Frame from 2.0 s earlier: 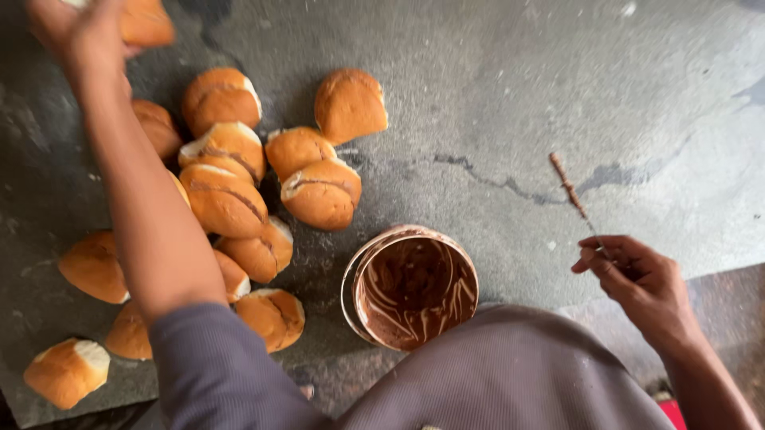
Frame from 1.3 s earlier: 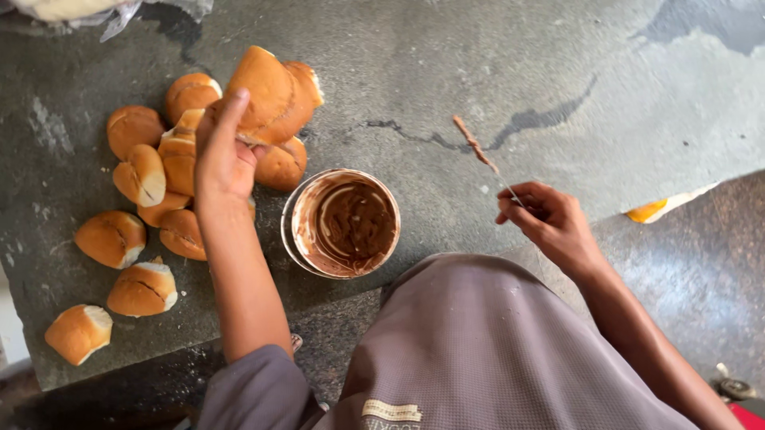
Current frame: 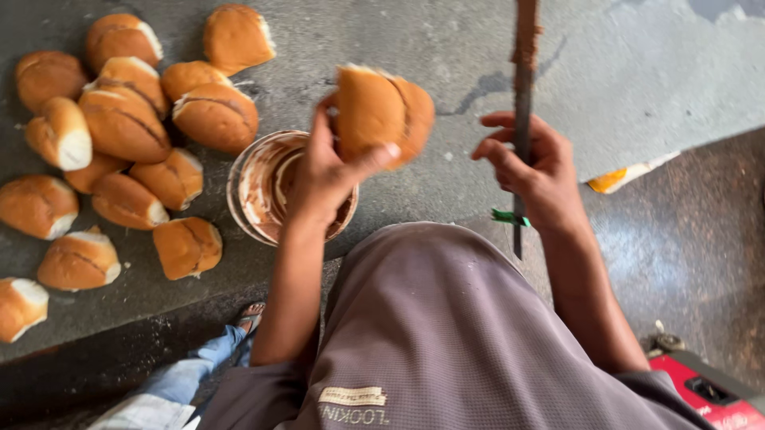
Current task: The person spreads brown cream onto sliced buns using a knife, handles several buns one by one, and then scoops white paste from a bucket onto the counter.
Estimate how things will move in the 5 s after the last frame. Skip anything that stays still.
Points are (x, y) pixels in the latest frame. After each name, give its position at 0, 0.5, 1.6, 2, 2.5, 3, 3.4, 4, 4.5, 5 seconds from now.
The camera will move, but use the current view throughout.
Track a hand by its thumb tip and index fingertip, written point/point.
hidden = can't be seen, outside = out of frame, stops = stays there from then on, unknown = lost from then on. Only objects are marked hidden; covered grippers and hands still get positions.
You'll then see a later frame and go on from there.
long spreading knife bunched with a green-handled knife: (524, 113) (515, 116) (473, 117) (505, 116) (512, 124) (518, 131) (489, 123) (479, 117) (490, 124) (449, 127)
sliced golden bun: (382, 116) (228, 52) (251, 94) stops
sliced golden bun: (79, 260) (79, 260) (87, 262) (47, 214) (241, 53) (133, 57) (143, 92) (147, 85) stops
sliced golden bun: (19, 308) (19, 308) (19, 308) (19, 308) (19, 308) (19, 308) (19, 308) (19, 308) (19, 302) (46, 291)
left hand: (386, 149)/(342, 88) (241, 79)/(200, 61) (62, 253)/(64, 257) outside/(7, 211) (209, 77)/(178, 19) (132, 78)/(53, 36) (129, 107)/(100, 108) (37, 190)/(0, 218) outside (38, 270)/(19, 304)
right hand: (490, 146)/(487, 123) (489, 137)/(482, 125) (462, 139)/(457, 134) (489, 138)/(481, 134) (495, 146)/(487, 138) (502, 147)/(494, 140) (479, 142)/(474, 134) (472, 135)/(467, 126) (480, 138)/(474, 130) (454, 154)/(451, 147)

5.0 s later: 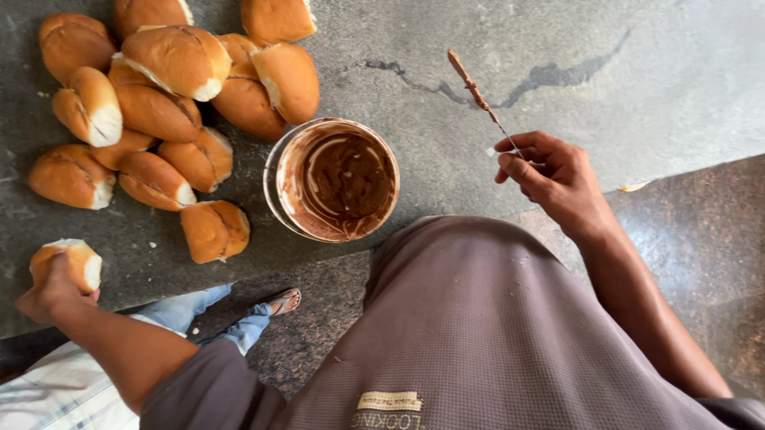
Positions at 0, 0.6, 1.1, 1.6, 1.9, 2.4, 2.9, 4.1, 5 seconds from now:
long spreading knife bunched with a green-handled knife: (502, 129) (518, 134) (576, 119) (372, 91) (375, 93) (634, 95) (732, 128) (675, 191) (622, 201)
plastic tub of brown cream: (335, 180) (335, 180) (335, 180) (346, 183) (341, 169) (539, 114) (553, 112) (640, 113) (680, 114)
sliced golden bun: (67, 266) (295, 115) (502, 148) (312, 130) (278, 150) (368, 123) (385, 129) stops
left hand: (59, 244)/(40, 277) (298, 152)/(215, 101) (510, 189)/(467, 88) (323, 156)/(248, 98) (292, 170)/(215, 126) (387, 142)/(324, 91) (499, 96)/(460, 84) (619, 153)/(611, 79) (662, 158)/(636, 98)
right hand: (507, 158)/(500, 150) (517, 165)/(509, 154) (543, 157)/(540, 125) (382, 143)/(388, 122) (387, 142)/(383, 122) (606, 116)/(607, 91) (724, 154)/(727, 118) (641, 182)/(615, 146) (599, 189)/(583, 167)

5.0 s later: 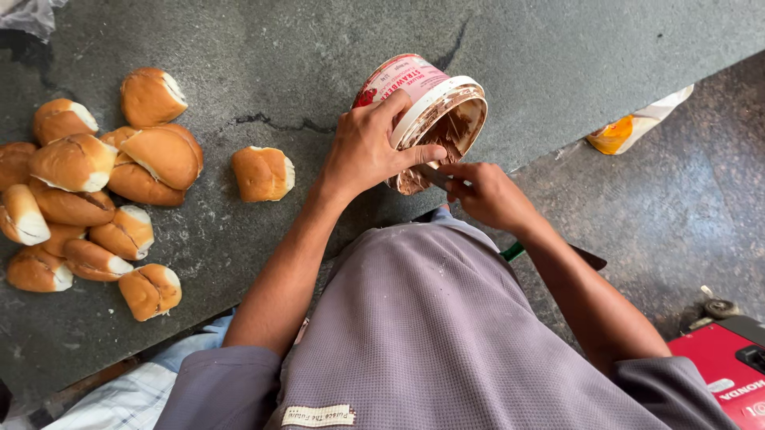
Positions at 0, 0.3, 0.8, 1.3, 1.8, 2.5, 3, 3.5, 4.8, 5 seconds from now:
long spreading knife bunched with a green-handled knife: (478, 193) (488, 175) (456, 168) (425, 185) (334, 141) (420, 183) (513, 204) (474, 202) (441, 226) (466, 229)
plastic tub of brown cream: (424, 119) (421, 110) (357, 98) stops
sliced golden bun: (263, 173) (263, 173) (263, 173) (271, 176) (309, 141) (327, 145) (329, 143) (324, 161) (316, 153) (306, 141)
left hand: (446, 157)/(417, 106) (422, 118)/(390, 96) (287, 126)/(269, 119) (271, 168)/(257, 156) (312, 142)/(293, 104) (294, 126)/(334, 102) (312, 136)/(345, 98) (302, 154)/(340, 108) (296, 139)/(323, 109) (282, 127)/(303, 102)
right hand: (452, 187)/(435, 169) (476, 170)/(462, 162) (461, 176)/(450, 157) (430, 200)/(426, 172) (359, 174)/(350, 138) (426, 201)/(403, 171) (511, 227)/(495, 196) (483, 215)/(455, 192) (427, 235)/(391, 205) (452, 241)/(426, 215)

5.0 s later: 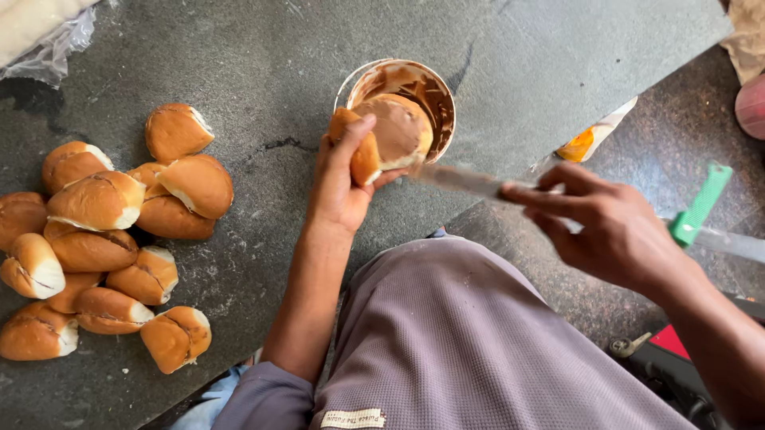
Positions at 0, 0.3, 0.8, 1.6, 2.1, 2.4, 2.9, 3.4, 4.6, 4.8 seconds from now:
long spreading knife bunched with a green-handled knife: (544, 198) (567, 131) (524, 62) (498, 79) (425, 128) (411, 146) (388, 127) (327, 99) (351, 71) (393, 126)
sliced golden bun: (381, 137) (339, 139) (314, 151) (287, 119) (269, 125) (208, 162) (181, 149) (159, 122) (173, 63) (180, 110)
left hand: (364, 124)/(363, 109) (329, 138)/(312, 118) (329, 159)/(314, 147) (333, 143)/(312, 128) (295, 155)/(300, 122) (242, 176)/(249, 141) (237, 171)/(237, 128) (232, 159)/(225, 128) (241, 131)/(223, 99) (226, 156)/(212, 128)
right hand: (530, 212)/(502, 192) (555, 140)/(531, 120) (502, 62)/(484, 54) (473, 90)/(476, 96) (444, 147)/(417, 128) (446, 159)/(427, 148) (419, 145)/(388, 129) (365, 104)/(318, 103) (364, 96)/(339, 81) (412, 140)/(378, 126)

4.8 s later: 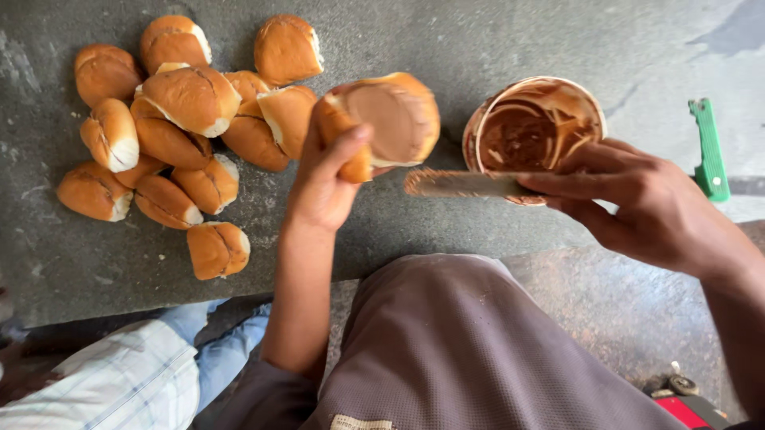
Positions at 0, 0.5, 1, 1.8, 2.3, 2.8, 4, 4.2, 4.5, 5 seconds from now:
long spreading knife bunched with a green-handled knife: (550, 185) (605, 209) (640, 196) (602, 188) (636, 223) (728, 206) (606, 172) (607, 171) (611, 170) (613, 167)
sliced golden bun: (379, 123) (339, 190) (346, 186) (160, 222) (170, 227) stops
left hand: (361, 138)/(348, 88) (381, 208)/(320, 158) (363, 175)/(329, 160) (209, 188)/(186, 187) (516, 110)/(491, 96) (508, 109)/(482, 105) (416, 106)/(398, 79) (414, 107)/(396, 82) (417, 105)/(400, 78) (452, 131)/(423, 97)
right hand: (561, 207)/(534, 179) (609, 242)/(614, 216) (638, 225)/(644, 196) (595, 211)/(595, 180) (643, 247)/(621, 207) (726, 230)/(715, 206) (612, 162)/(603, 180) (611, 162)/(603, 180) (618, 154)/(604, 171) (624, 158)/(613, 160)

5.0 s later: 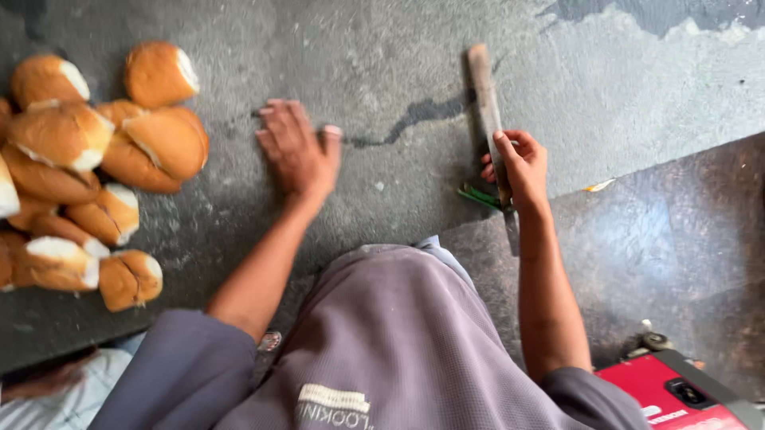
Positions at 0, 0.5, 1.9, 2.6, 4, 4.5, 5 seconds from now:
long spreading knife bunched with a green-handled knife: (495, 143) (508, 146) (396, 178) (241, 276) (154, 300) (84, 364) outside
left hand: (337, 133)/(302, 104) (329, 129)/(303, 104) (231, 260)/(197, 242) (252, 363)/(260, 358) (97, 326)/(59, 304) outside outside
right hand: (501, 134)/(496, 137) (508, 141)/(508, 140) (396, 161)/(393, 174) (237, 278)/(242, 270) (145, 293)/(157, 291) (78, 355)/(88, 349) outside

